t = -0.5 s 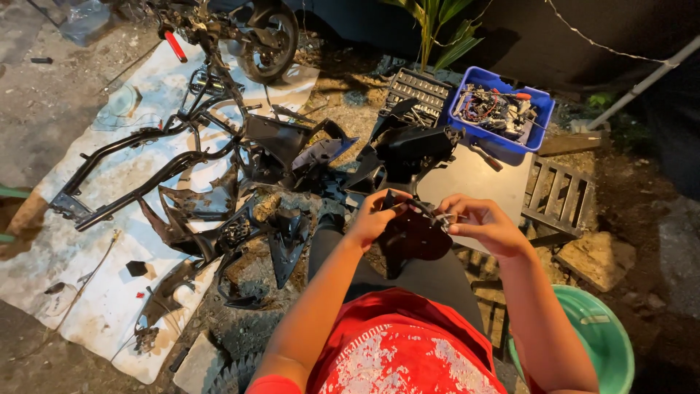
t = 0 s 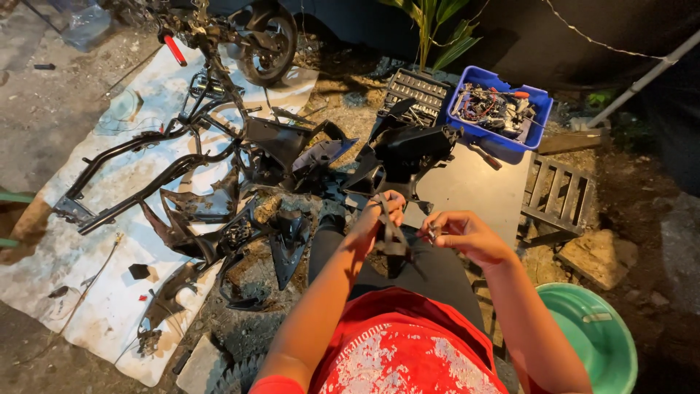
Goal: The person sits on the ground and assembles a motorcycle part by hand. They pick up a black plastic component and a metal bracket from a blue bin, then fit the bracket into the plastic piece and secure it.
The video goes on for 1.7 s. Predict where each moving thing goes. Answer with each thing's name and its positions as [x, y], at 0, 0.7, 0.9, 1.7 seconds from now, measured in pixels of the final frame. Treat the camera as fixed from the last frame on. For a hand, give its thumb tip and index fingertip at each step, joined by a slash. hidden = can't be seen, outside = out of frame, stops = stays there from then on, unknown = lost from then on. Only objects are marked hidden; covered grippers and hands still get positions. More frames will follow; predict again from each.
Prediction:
black plastic motorcycle panel: [390, 233] [378, 259] [382, 265] [401, 275]
small metal bracket: [431, 233] [415, 237] [409, 259] [429, 256]
left hand: [398, 196]/[400, 204] [416, 226]/[417, 224] [416, 237]/[428, 237] [419, 244]/[427, 236]
right hand: [439, 242]/[438, 236] [423, 251]/[427, 246] [421, 263]/[421, 259] [438, 265]/[438, 257]

